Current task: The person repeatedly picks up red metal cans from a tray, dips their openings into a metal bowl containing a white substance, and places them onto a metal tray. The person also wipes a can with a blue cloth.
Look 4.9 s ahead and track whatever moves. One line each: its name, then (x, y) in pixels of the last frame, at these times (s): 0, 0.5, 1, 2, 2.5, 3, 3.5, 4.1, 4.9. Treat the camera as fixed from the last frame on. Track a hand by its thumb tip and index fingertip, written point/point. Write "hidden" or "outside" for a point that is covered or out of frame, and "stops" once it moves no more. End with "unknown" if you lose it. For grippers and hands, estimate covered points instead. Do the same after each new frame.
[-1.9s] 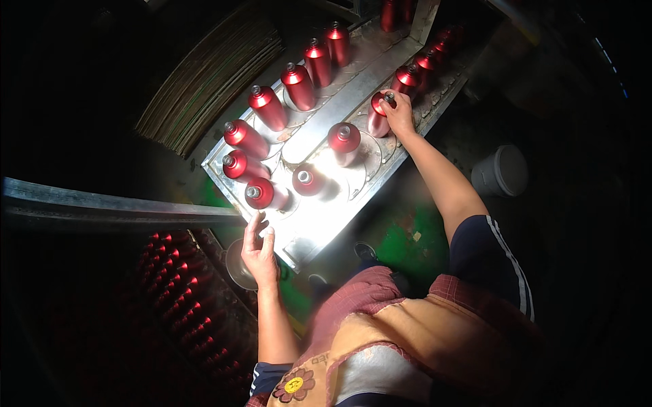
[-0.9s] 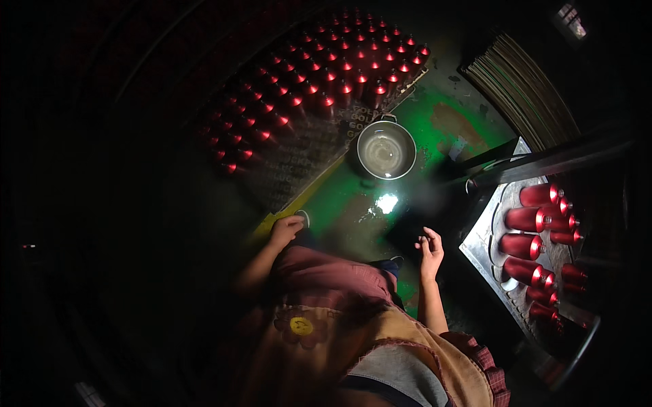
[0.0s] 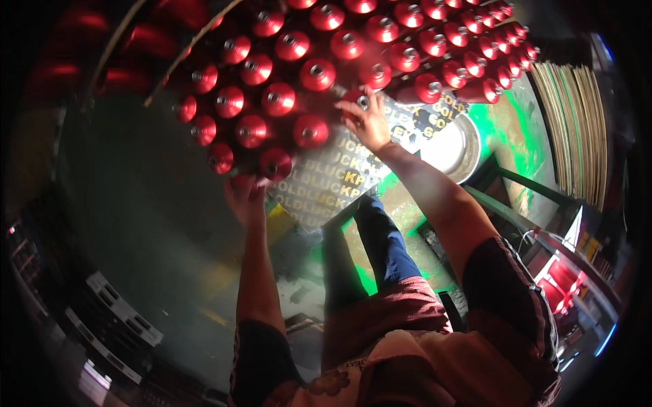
red metal can: (242, 186) (322, 189) (402, 128) (503, 50) (545, 14) (599, 105) (613, 154) (562, 252) (563, 280)
red metal can: (356, 105) (434, 176) (494, 168) (565, 120) (566, 115) (582, 133) (563, 197) (530, 225) (509, 287)
red metal can: hidden hidden hidden hidden hidden hidden (559, 280) (559, 280) (544, 269)
left hand: (260, 187)/(249, 176) (288, 167)/(297, 141) (409, 106)/(422, 114) (484, 42)/(502, 69) outside/(534, 17) (582, 58)/(580, 70) (600, 146)/(597, 155) (551, 240)/(552, 247) (534, 274)/(530, 270)
right hand: (347, 123)/(339, 106) (466, 180)/(460, 168) (507, 161)/(498, 140) (570, 135)/(556, 118) (574, 136)/(567, 119) (584, 155)/(578, 141) (574, 223)/(565, 223) (541, 225)/(542, 238) (577, 252)/(575, 261)

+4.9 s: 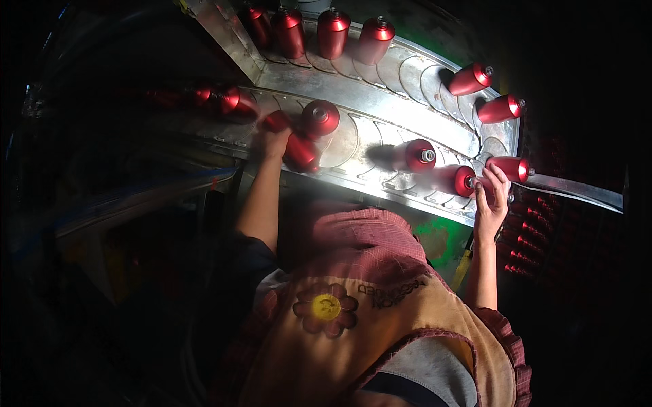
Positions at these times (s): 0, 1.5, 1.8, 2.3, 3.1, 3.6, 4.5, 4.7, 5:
red metal can: (292, 143) (499, 138) (468, 112) (482, 111) (510, 138) (503, 129) (503, 137) (505, 136) (499, 136)
left hand: (291, 125)/(280, 130) (421, 124)/(428, 107) (393, 94)/(414, 96) (385, 79)/(412, 90) (422, 173)/(408, 104) (432, 169)/(419, 102) (434, 154)/(434, 127) (436, 172)/(418, 110) (420, 174)/(411, 111)
right hand: (482, 184)/(484, 171) (499, 107)/(481, 95) (477, 92)/(452, 82) (490, 93)/(466, 79) (511, 95)/(494, 79) (494, 88)/(480, 78) (499, 92)/(482, 75) (504, 96)/(485, 75) (503, 102)/(485, 80)

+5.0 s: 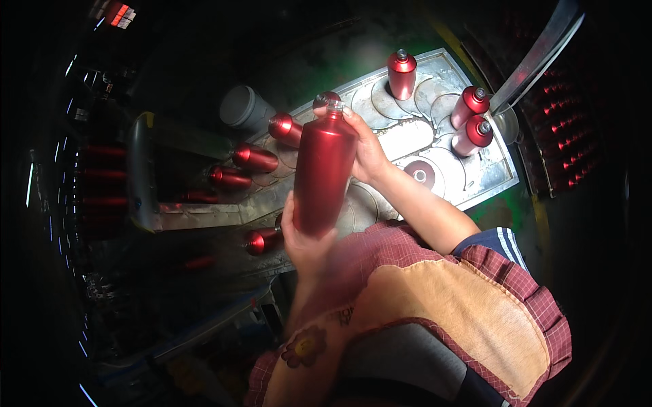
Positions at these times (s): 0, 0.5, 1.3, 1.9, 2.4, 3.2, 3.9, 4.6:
red metal can: (325, 171) (327, 159) (313, 180) (300, 161) (312, 158) (322, 155) (346, 156) (323, 190)
left hand: (335, 229)/(290, 196) (297, 210)/(324, 182) (290, 224)/(317, 197) (326, 213)/(272, 194) (340, 212)/(285, 198) (345, 210)/(292, 191) (338, 205)/(310, 184) (277, 153)/(318, 143)
right hand: (348, 107)/(318, 112) (344, 92)/(321, 102) (326, 110)/(299, 118) (329, 110)/(292, 125) (346, 111)/(305, 124) (351, 111)/(312, 121) (348, 131)/(322, 126) (311, 168)/(292, 179)

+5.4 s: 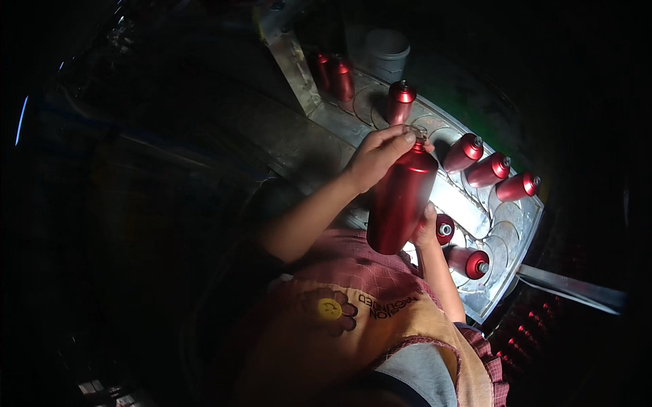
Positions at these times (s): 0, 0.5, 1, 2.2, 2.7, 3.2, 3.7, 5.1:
red metal can: (401, 196) (355, 231) (279, 225) (290, 202) (379, 234) (440, 199) (467, 188) (483, 181)
blue cloth: hidden hidden (217, 205) (191, 198) (400, 197) (444, 155) (466, 151) (522, 195)
left hand: (409, 135)/(424, 140) (212, 213)/(219, 211) (192, 168)/(197, 167) (168, 191)/(188, 177) (393, 230)/(398, 226) (454, 128)/(463, 140) (474, 144)/(474, 137) (481, 216)/(483, 155)
right hand: (428, 204)/(395, 180) (383, 218)/(351, 209) (288, 213)/(278, 200) (315, 190)/(285, 182) (408, 208)/(389, 193) (471, 196)/(443, 179) (492, 184)/(465, 166) (511, 212)/(515, 201)

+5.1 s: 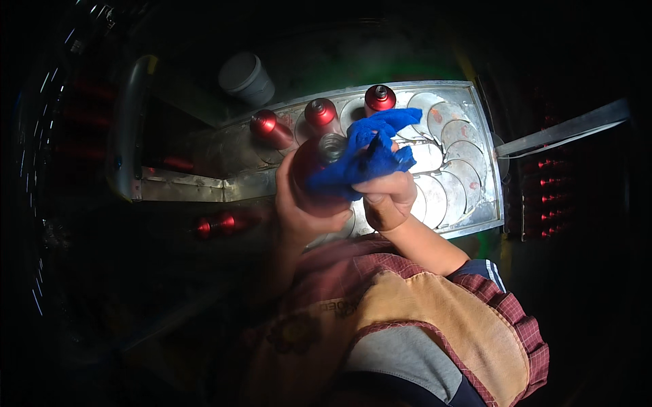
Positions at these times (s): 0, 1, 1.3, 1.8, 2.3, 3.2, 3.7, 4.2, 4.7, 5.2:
red metal can: (321, 173) (263, 154) (231, 168) (258, 193) (259, 197) (262, 193) (311, 220) (351, 115) (351, 129) (257, 253)
blue cloth: (367, 153) (309, 187) (347, 239) (325, 252) (340, 191) (329, 245) (286, 129) (455, 207) (436, 241) (262, 322)
left hand: (344, 208)/(305, 145) (225, 170)/(269, 128) (182, 196)/(207, 123) (190, 241)/(206, 138) (182, 206)/(209, 145) (208, 173)/(262, 130) (246, 183)/(302, 146) (363, 113)/(326, 91) (350, 134)/(323, 117) (249, 330)/(247, 320)
right hand: (358, 191)/(347, 181) (312, 235)/(300, 219) (354, 229)/(346, 214) (317, 235)/(320, 175) (304, 244)/(333, 172) (340, 298)/(319, 270) (300, 151)/(276, 130) (475, 194)/(468, 177) (448, 230)/(439, 212) (296, 331)/(285, 316)

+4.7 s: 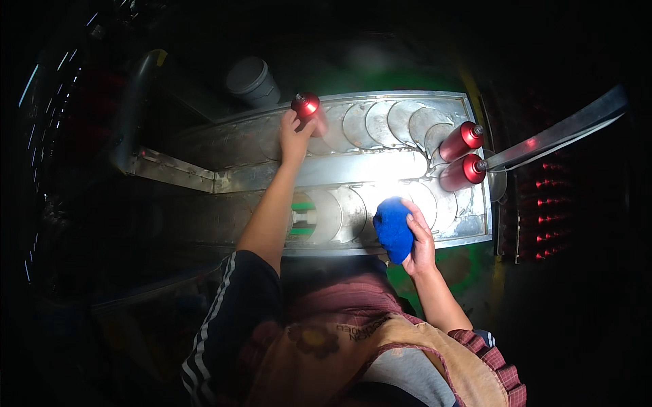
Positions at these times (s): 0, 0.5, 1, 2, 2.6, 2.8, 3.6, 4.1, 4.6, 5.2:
red metal can: (309, 113) (201, 206) (201, 206) hidden hidden hidden hidden hidden hidden hidden
blue cloth: (394, 229) (222, 315) hidden hidden hidden hidden hidden hidden hidden hidden
red metal can: hidden hidden hidden (546, 191) (541, 182) (543, 178) (523, 134) (525, 137) (517, 247) (312, 105)
red metal can: hidden hidden hidden (546, 238) (539, 231) (543, 236) (562, 160) (569, 172) (548, 260) (493, 196)
left hand: (316, 127)/(294, 112) (208, 321)/(208, 312) (230, 310)/(229, 305) (522, 200)/(527, 194) (527, 190)/(533, 187) (527, 186)/(533, 184) (510, 133)/(513, 137) (517, 137)/(519, 142) (509, 210)/(505, 202) (322, 99)/(309, 86)
right hand: (407, 216)/(398, 200) (247, 321)/(239, 304) (322, 321)/(319, 313) (530, 258)/(537, 252) (524, 236)/(531, 231) (528, 242)/(533, 238) (545, 155)/(543, 154) (557, 166)/(554, 159) (544, 250)/(542, 243) (523, 186)/(518, 166)

